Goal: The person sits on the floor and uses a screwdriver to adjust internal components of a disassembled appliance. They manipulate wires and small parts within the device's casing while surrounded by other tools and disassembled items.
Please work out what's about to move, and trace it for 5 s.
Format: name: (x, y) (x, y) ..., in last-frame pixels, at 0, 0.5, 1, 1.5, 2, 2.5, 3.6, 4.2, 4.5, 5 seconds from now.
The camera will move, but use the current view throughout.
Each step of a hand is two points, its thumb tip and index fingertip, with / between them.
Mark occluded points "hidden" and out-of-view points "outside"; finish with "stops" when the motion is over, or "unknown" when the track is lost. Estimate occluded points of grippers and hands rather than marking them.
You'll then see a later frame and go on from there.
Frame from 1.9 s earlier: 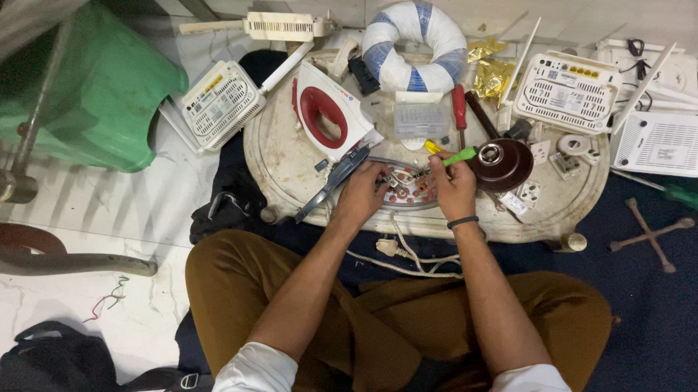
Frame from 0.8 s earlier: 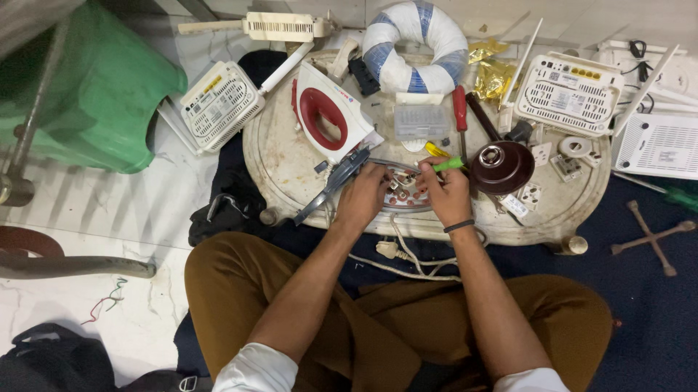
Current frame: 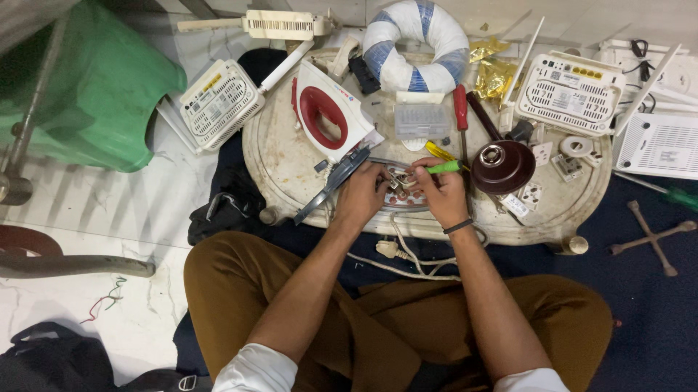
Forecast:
right hand: (418, 170)/(415, 167) (418, 168)/(414, 166) (420, 165)/(415, 163) (422, 167)/(422, 169) (423, 165)/(423, 167) (431, 160)/(425, 174) stops

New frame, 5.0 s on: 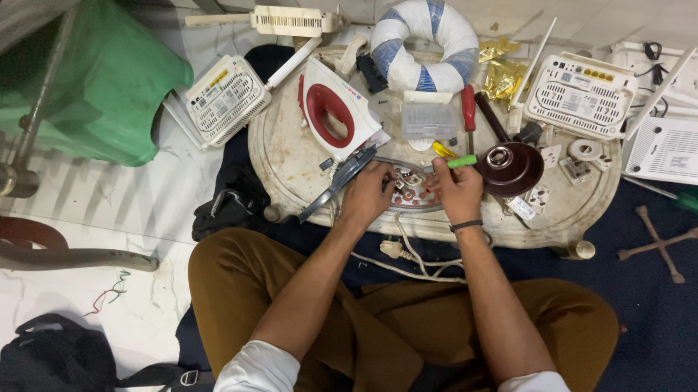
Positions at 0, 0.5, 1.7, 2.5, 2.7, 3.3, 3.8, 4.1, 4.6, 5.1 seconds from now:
green-handled screwdriver: (453, 163) (453, 164) (448, 165) (384, 190) (391, 175) (401, 163) (396, 164) (394, 163) (394, 156) (399, 159)
clear plastic screwdriver bit case: (429, 120) (429, 120) (429, 120) (429, 120) (429, 120) (429, 120) (432, 128) (428, 143) stops
left hand: (392, 184)/(391, 176) (392, 184)/(391, 177) (403, 175)/(399, 185) (391, 167)/(405, 174) (398, 169)/(405, 172) (410, 163)/(410, 149) (412, 158)/(414, 144) (409, 155)/(409, 138) (409, 155)/(406, 132) (412, 163)/(414, 142)
right hand: (436, 160)/(432, 164) (436, 162)/(432, 168) (439, 164)/(440, 156) (424, 175)/(424, 161) (434, 168)/(439, 153) (432, 168)/(436, 150) (432, 165)/(436, 150) (431, 170)/(431, 162) (431, 171)/(434, 169) (431, 170)/(435, 167)

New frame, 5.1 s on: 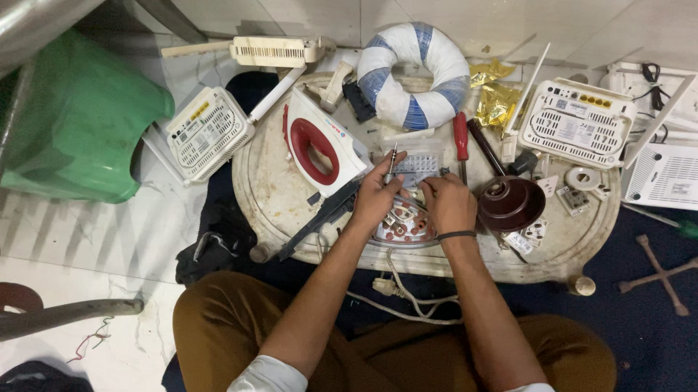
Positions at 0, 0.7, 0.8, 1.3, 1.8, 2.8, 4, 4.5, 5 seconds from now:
green-handled screwdriver: (389, 173) (388, 175) (388, 176) (388, 178) (388, 177) (388, 178) (370, 201) stops
left hand: (402, 178)/(405, 155) (399, 184)/(403, 158) (398, 184)/(402, 158) (398, 186)/(403, 161) (398, 186)/(403, 161) (400, 185)/(407, 161) (371, 210)/(381, 192) (371, 205)/(375, 182) (369, 208)/(377, 191)
right hand: (422, 186)/(427, 182) (418, 180)/(427, 181) (418, 179)/(426, 180) (421, 178)/(426, 179) (418, 179)/(425, 180) (418, 179)/(421, 178) (422, 206)/(422, 201) (430, 201)/(432, 194) (438, 196)/(438, 189)

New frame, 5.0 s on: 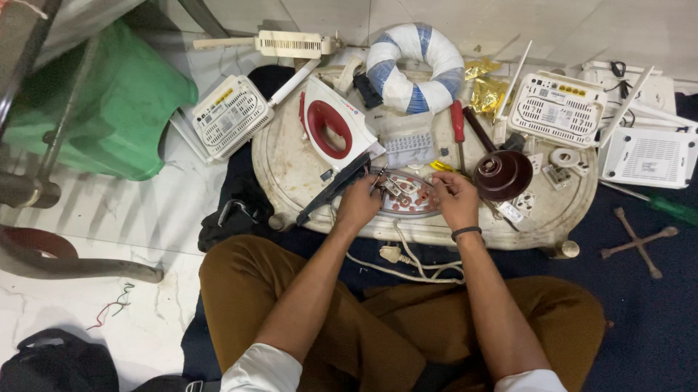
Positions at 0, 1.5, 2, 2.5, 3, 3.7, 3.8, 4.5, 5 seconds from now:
left hand: (375, 192)/(382, 178) (383, 201)/(391, 188) (388, 202)/(396, 191) (387, 200)/(397, 189) (388, 195)/(397, 186) (371, 193)/(371, 185) (372, 197)/(369, 182) (382, 197)/(384, 190) (384, 194)/(385, 189)
right hand: (435, 181)/(434, 176) (414, 193)/(415, 188) (411, 194)/(410, 186) (412, 192)/(412, 186) (408, 196)/(405, 189) stops

